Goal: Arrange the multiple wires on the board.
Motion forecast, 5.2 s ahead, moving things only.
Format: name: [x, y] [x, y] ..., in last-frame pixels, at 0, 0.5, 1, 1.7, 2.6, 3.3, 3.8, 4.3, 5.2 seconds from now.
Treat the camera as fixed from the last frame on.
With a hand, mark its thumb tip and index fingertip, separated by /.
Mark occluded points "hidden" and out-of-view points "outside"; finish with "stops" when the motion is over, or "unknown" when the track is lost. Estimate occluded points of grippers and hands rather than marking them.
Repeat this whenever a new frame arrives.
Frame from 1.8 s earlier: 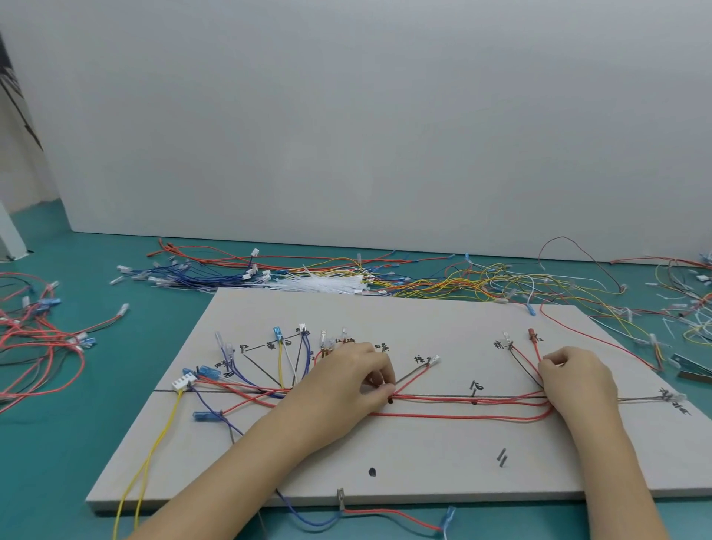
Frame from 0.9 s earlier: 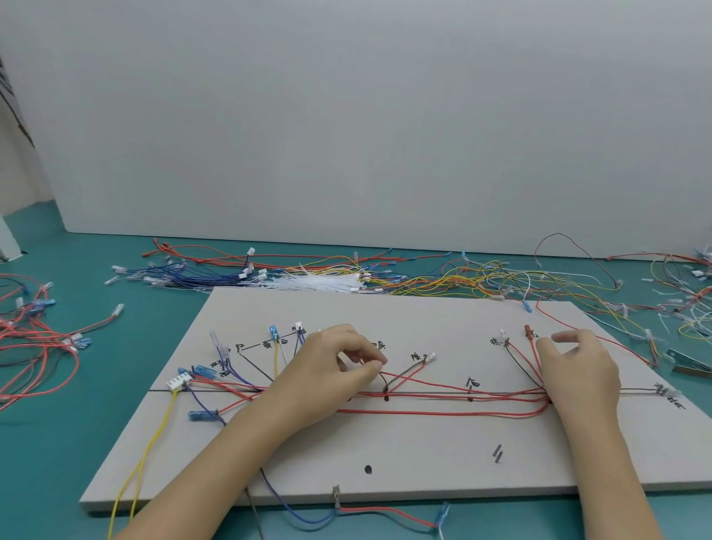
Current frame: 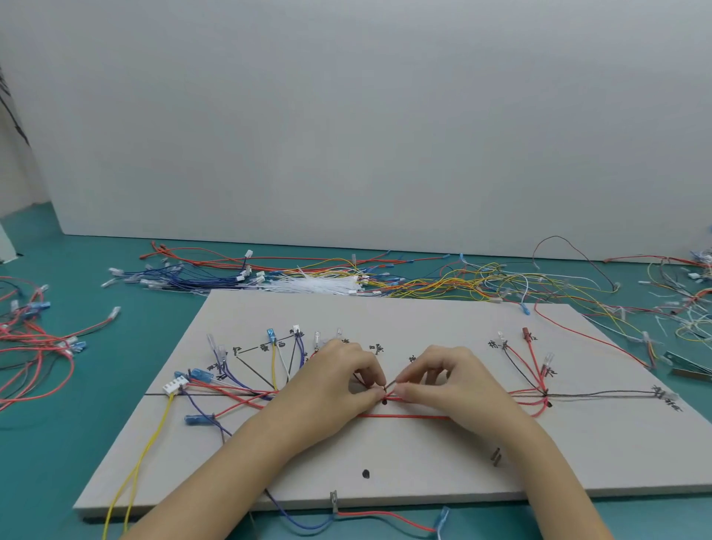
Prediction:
red wire with clear terminals: [396, 395] [393, 391] [422, 389] [396, 396] [459, 392] stops
left hand: [385, 389]/[386, 391] [392, 388]/[388, 385] [371, 373]/[389, 374] [387, 389]/[386, 393] stops
right hand: [394, 388]/[396, 385] [394, 387]/[397, 383] [411, 365]/[409, 370] [405, 397]/[398, 396] [566, 352]/[553, 359] [539, 349]/[538, 354] [538, 349]/[539, 365] [543, 355]/[544, 372] [539, 359]/[546, 373]

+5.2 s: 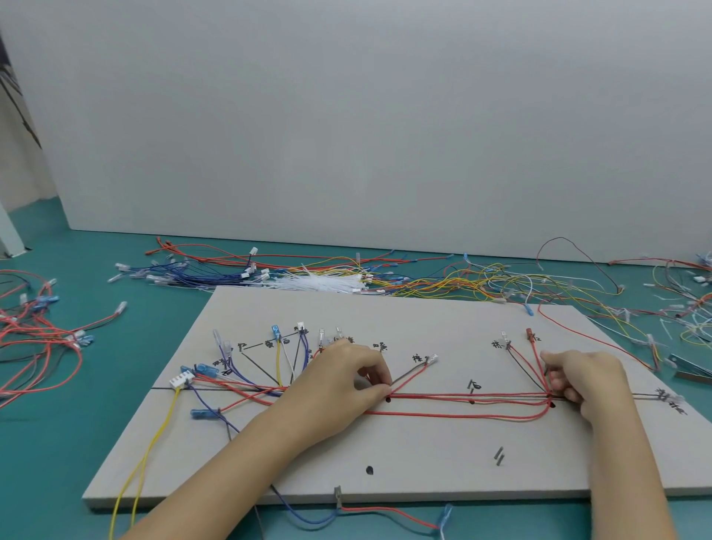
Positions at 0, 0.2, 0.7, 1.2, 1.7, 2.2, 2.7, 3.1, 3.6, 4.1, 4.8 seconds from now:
linked blue, red and white wire: [393, 511] [393, 511] [393, 511] [393, 511] [393, 511] [343, 506] [253, 416] [391, 406] [401, 361] [401, 306] [395, 313]
left hand: [389, 386]/[390, 392] [388, 385]/[389, 390] [391, 383]/[394, 388] [352, 298]/[366, 323] [291, 268]/[313, 286] [211, 266]/[235, 276] [261, 314]/[268, 340] [284, 357]/[284, 369] [316, 372]/[314, 382] [314, 366]/[316, 367] [315, 366]/[317, 365]
right hand: [542, 359]/[550, 373] [546, 364]/[547, 374] [547, 339]/[546, 363] [533, 318]/[516, 323] [352, 380]/[358, 388] [227, 446]/[267, 421] [261, 417]/[257, 421] [314, 375]/[302, 365] [399, 361]/[388, 370] [432, 301]/[412, 292] [420, 281]/[417, 292]

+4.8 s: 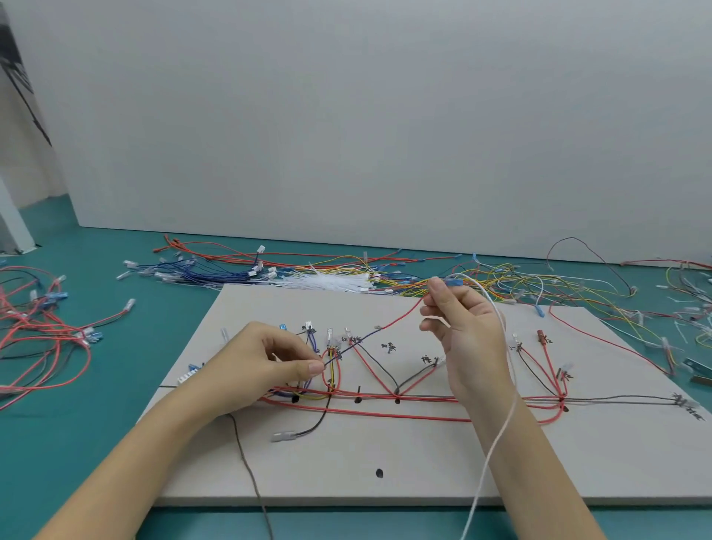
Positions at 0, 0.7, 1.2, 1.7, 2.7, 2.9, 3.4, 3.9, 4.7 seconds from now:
linked blue, red and white wire: [405, 314] [412, 334] [392, 326] [375, 311] [335, 309] [335, 306] [333, 305] [327, 305] [319, 303]
left hand: [323, 367]/[325, 366] [299, 395]/[302, 381] [302, 392]/[298, 387] [316, 386]/[307, 383] [321, 359]/[307, 363] [324, 350]/[313, 353] [332, 314]/[324, 325] [322, 312]/[316, 320] [312, 325]/[314, 327]
right hand: [431, 281]/[428, 293] [423, 305]/[426, 317] [420, 287]/[419, 294] [397, 280]/[398, 285] [331, 270]/[333, 283] [330, 266]/[334, 281] [333, 264]/[338, 274] [330, 266]/[335, 276] [322, 269]/[328, 278]

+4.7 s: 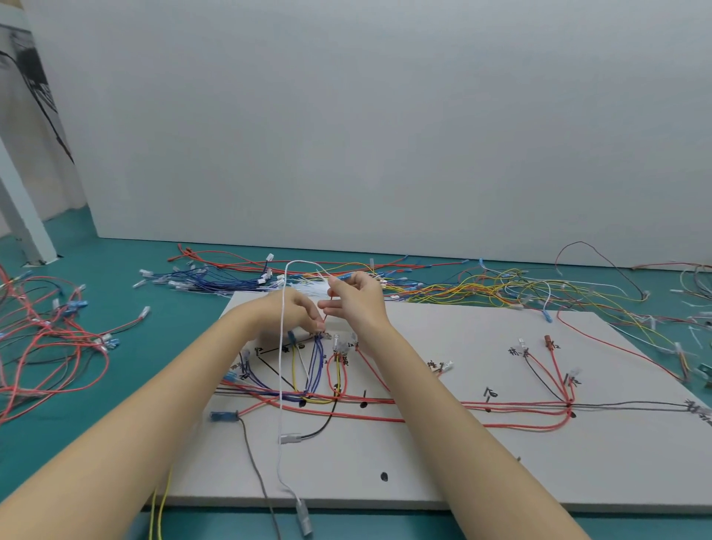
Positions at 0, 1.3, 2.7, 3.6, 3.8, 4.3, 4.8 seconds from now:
linked blue, red and white wire: [327, 308] [310, 307] [283, 323] [276, 345] stops
left hand: [320, 330]/[322, 332] [308, 335]/[301, 328] [286, 325]/[276, 336] [264, 340]/[257, 345] [258, 339]/[249, 343] [254, 341]/[254, 345] [266, 334]/[282, 336]
right hand: [330, 276]/[336, 284] [317, 297]/[322, 287] [292, 327]/[287, 315] [234, 356]/[257, 408] [246, 351]/[221, 390] [309, 386]/[293, 418] [321, 332]/[282, 348]

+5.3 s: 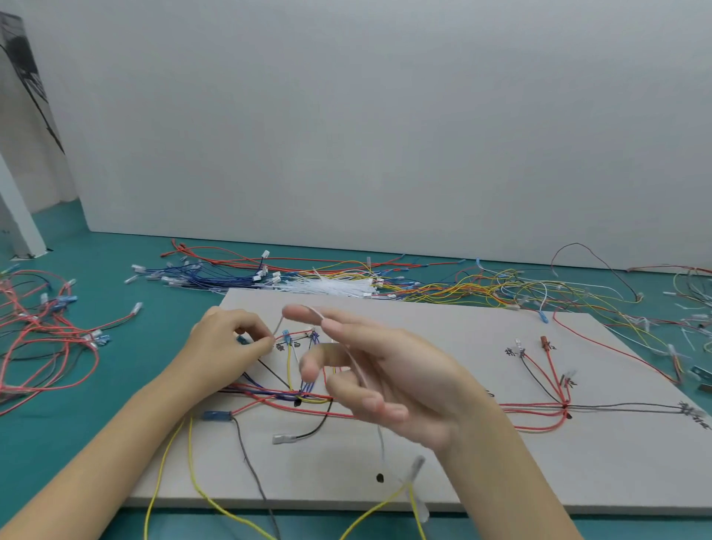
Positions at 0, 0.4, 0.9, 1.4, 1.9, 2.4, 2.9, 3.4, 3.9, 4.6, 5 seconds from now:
linked blue, red and white wire: [278, 337] [279, 338] [279, 339] [275, 340] [303, 353] [281, 338] [270, 344] stops
yellow wire pair: [191, 473] [177, 484] [177, 455] stops
left hand: [268, 338]/[275, 345] [282, 356]/[274, 359] [285, 356]/[271, 361] [293, 371]/[271, 364] [293, 367]/[301, 364] [297, 364]/[281, 345] [269, 348]/[255, 342] [269, 353]/[295, 341] [411, 383]/[417, 382] [409, 385]/[442, 389] [403, 386]/[447, 385]
right hand: [320, 327]/[283, 316] [367, 304]/[343, 292] [374, 294]/[353, 275] [421, 391]/[406, 406] [447, 409]/[447, 432] [457, 405]/[466, 431] [466, 397]/[478, 427] [472, 415]/[487, 435] [470, 413]/[489, 428] [498, 401]/[505, 413] [491, 390]/[499, 393]

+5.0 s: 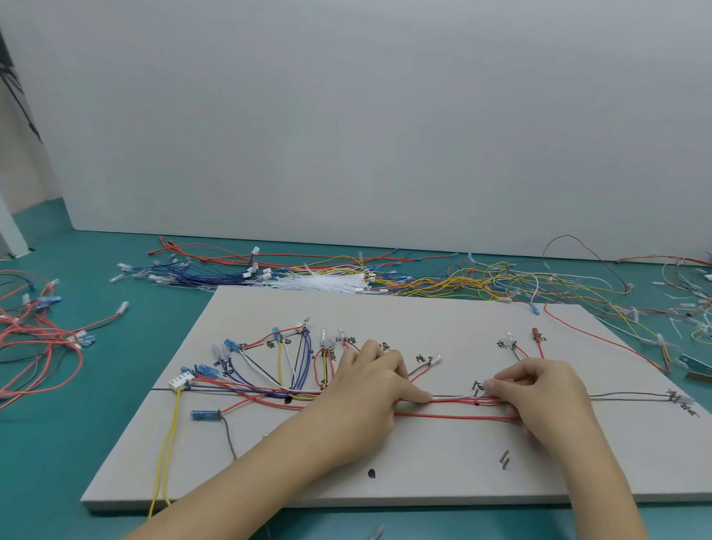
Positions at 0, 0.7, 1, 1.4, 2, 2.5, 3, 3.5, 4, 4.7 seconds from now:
right hand: [483, 383]/[490, 385] [461, 367]/[459, 369] [462, 377]/[454, 379] [458, 379]/[451, 384] [472, 369]/[472, 376] [475, 370]/[474, 376] [474, 373]/[472, 375] [480, 373]/[477, 376] [464, 373]/[460, 377] [475, 368]/[479, 377]

